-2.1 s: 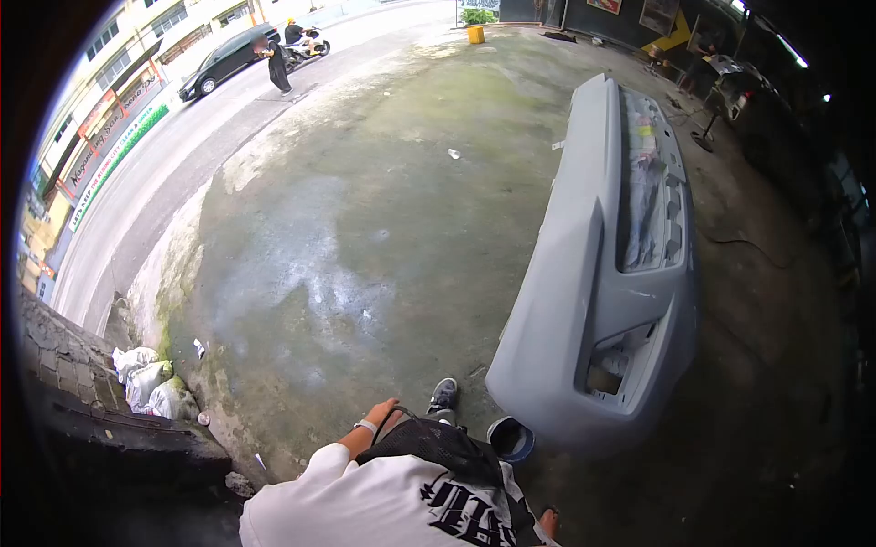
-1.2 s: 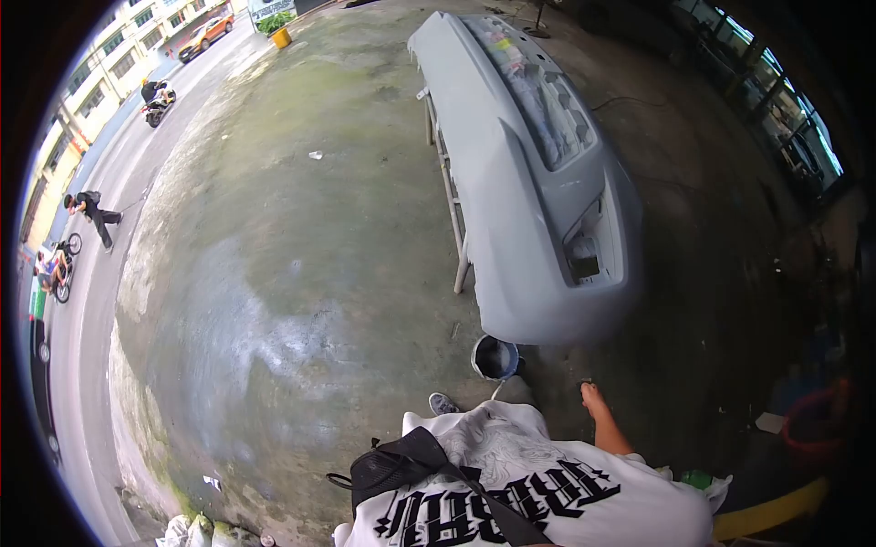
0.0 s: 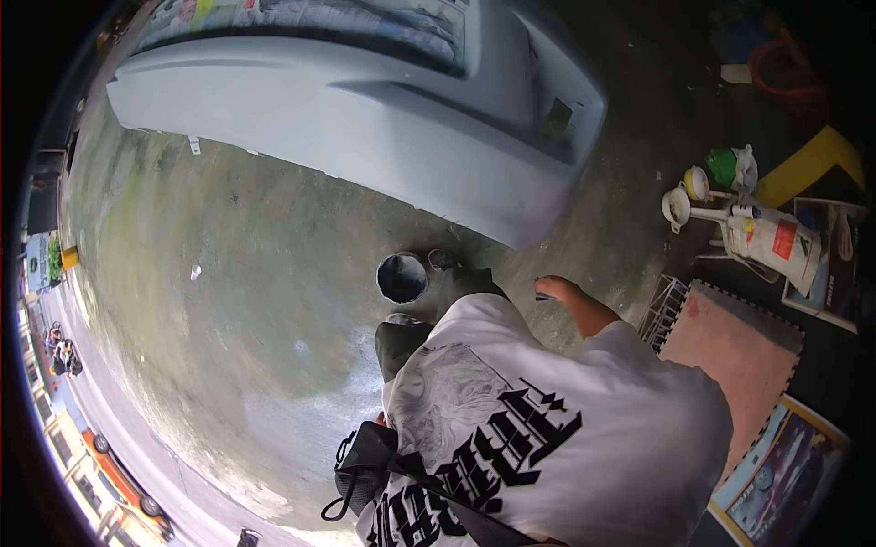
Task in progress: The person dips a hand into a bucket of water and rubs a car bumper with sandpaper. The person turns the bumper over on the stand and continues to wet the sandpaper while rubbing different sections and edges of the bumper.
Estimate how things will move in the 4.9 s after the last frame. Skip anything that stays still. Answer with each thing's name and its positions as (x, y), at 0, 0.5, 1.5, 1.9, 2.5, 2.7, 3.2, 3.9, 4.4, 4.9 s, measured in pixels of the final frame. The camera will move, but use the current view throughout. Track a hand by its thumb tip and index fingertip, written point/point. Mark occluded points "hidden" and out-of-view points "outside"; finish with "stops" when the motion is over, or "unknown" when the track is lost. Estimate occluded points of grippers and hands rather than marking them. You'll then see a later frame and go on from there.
dark sandpaper with yellow sanding pad: (543, 294) (427, 308) (402, 290) (339, 166) (290, 57) (329, 52) (164, 100) (216, 55) (282, 37) (402, 94)
left hand: (403, 411)/(393, 403) (297, 422)/(282, 400) (265, 384)/(261, 374) (188, 225)/(185, 209) (180, 82)/(170, 52) (182, 83)/(170, 51) (164, 100)/(177, 86) (170, 73)/(163, 43) (174, 78)/(169, 46) (172, 81)/(166, 46)
right hand: (535, 297)/(536, 292) (429, 310)/(430, 312) (406, 290)/(406, 280) (338, 174)/(353, 149) (284, 87)/(292, 46) (303, 91)/(316, 49) (148, 114)/(159, 85) (204, 77)/(200, 45) (262, 66)/(268, 35) (388, 114)/(392, 77)

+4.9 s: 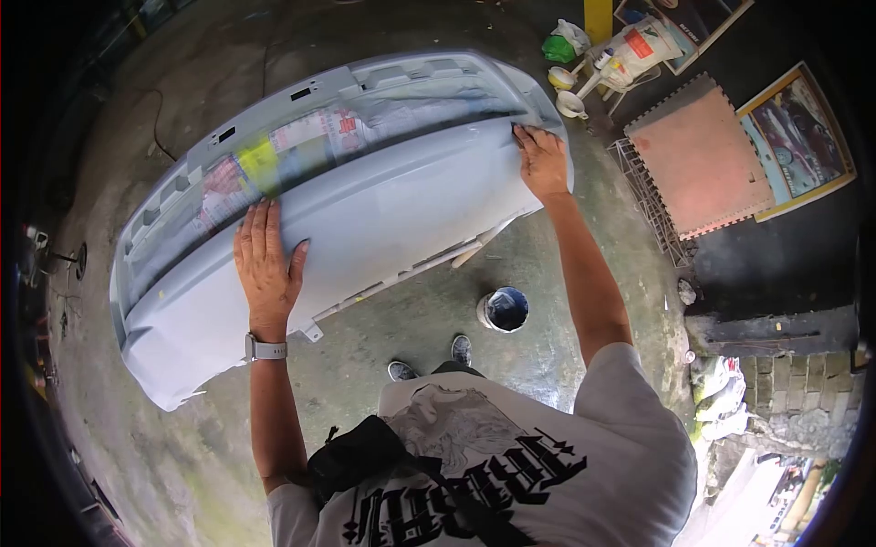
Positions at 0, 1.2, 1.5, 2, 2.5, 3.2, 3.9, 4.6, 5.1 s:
dark sandpaper with yellow sanding pad: (528, 133) (477, 164) (385, 205) (528, 155) (538, 160) (519, 207) (551, 195) (567, 193) (539, 204)
left hand: (303, 239)/(273, 200) (298, 235)/(273, 197) (300, 233)/(280, 197) (292, 235)/(280, 199) (293, 233)/(279, 198) (290, 234)/(277, 199) (294, 236)/(273, 198) (289, 236)/(262, 198) (278, 234)/(251, 202)
right hand: (524, 150)/(515, 128) (448, 198)/(442, 171) (380, 234)/(370, 210) (494, 162)/(510, 141) (511, 159)/(529, 141) (488, 204)/(506, 186) (539, 197)/(548, 193) (553, 194)/(561, 180) (535, 204)/(545, 199)

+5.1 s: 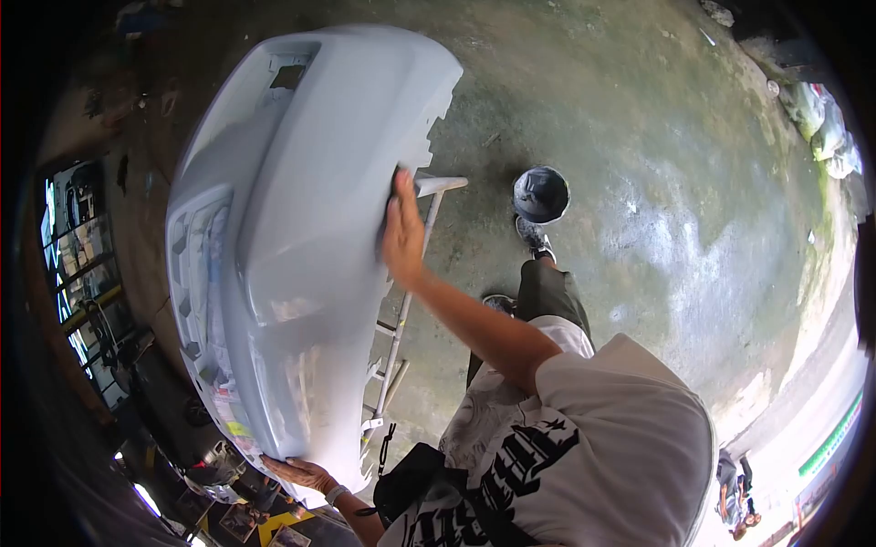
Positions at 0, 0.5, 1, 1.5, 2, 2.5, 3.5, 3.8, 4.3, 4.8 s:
dark sandpaper with yellow sanding pad: (398, 185) (396, 186) (395, 193) (274, 389) (273, 439) (267, 444) (266, 416) (276, 411) (300, 356) (322, 334)
left hand: (284, 459)/(261, 456) (287, 461)/(261, 455) (286, 461)/(262, 455) (287, 459)/(262, 457) (293, 464)/(272, 463) (301, 471)/(280, 477) (300, 475)/(279, 484) (293, 476)/(273, 478) stops
right hand: (393, 195)/(400, 165) (389, 215)/(395, 187) (384, 222)/(390, 196) (298, 406)/(271, 416) (306, 453)/(281, 457) (297, 454)/(274, 456) (297, 419)/(269, 423) (306, 419)/(283, 426) (317, 375)/(290, 375) (342, 356)/(314, 363)

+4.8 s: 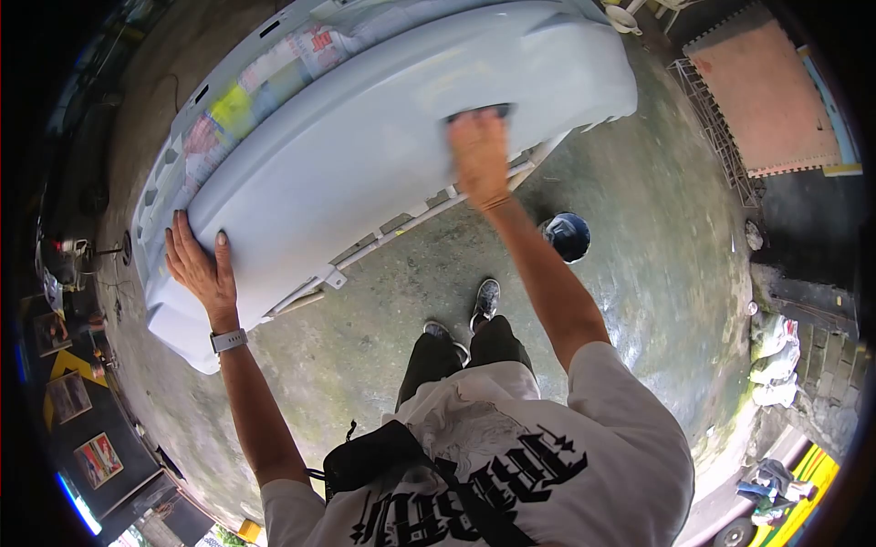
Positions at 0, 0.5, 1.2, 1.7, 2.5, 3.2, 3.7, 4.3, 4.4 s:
dark sandpaper with yellow sanding pad: (478, 118) (372, 198) (561, 228) (530, 234) (486, 228) (333, 214) (465, 96) (497, 139) (461, 153)
small white bucket with blue interior: (565, 238) (565, 238) (566, 235) (537, 239) (483, 231) (478, 246) stops
left hand: (222, 231)/(179, 210) (233, 231)/(182, 213) (303, 221)/(291, 205) (406, 220)/(397, 196) (191, 241)/(145, 230) (176, 245)/(154, 227) (171, 243)/(148, 227) (163, 237)/(141, 219) (162, 235)/(141, 218)
right hand: (445, 157)/(428, 132) (370, 226)/(348, 216) (548, 230)/(551, 231) (508, 245)/(515, 237) (466, 239)/(469, 238) (345, 219)/(324, 207) (414, 96)/(412, 61) (459, 141)/(469, 115) (432, 160)/(438, 139)

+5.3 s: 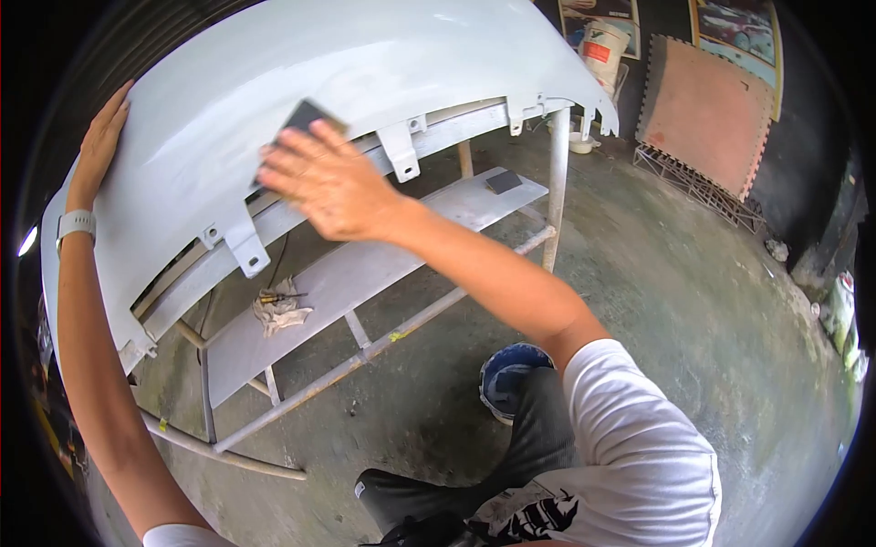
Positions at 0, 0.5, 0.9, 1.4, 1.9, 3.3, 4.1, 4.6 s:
dark sandpaper with yellow sanding pad: (300, 141) (357, 83) (474, 21) (498, 45) (272, 138) outside hidden hidden
right hand: (308, 191)/(275, 159) (352, 121)/(334, 85) (445, 34)/(445, 10) (455, 62)/(453, 35) (278, 190)/(248, 163) (291, 23)/(284, 6) (506, 364)/(508, 372) (506, 382)/(500, 381)

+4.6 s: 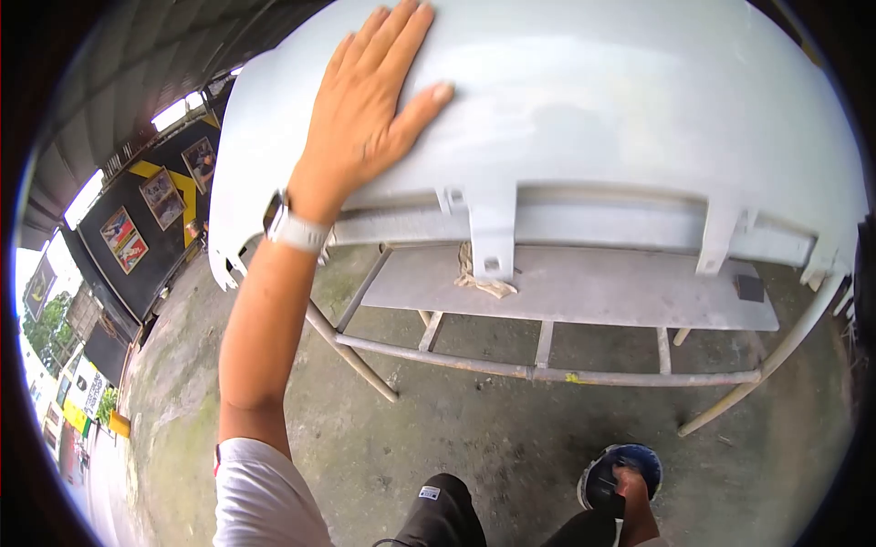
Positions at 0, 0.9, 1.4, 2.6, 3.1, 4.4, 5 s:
dark sandpaper with yellow sanding pad: hidden outside outside (350, 5) outside outside outside
left hand: (454, 91)/(424, 10) (258, 79)/(265, 58) (257, 83)/(270, 59) (248, 86)/(263, 56) stops
right hand: (612, 465)/(609, 460) (341, 24)/outside (391, 15)/outside (336, 28)/(342, 14) (362, 22)/(367, 4) (348, 26)/(348, 10) (364, 12)/outside

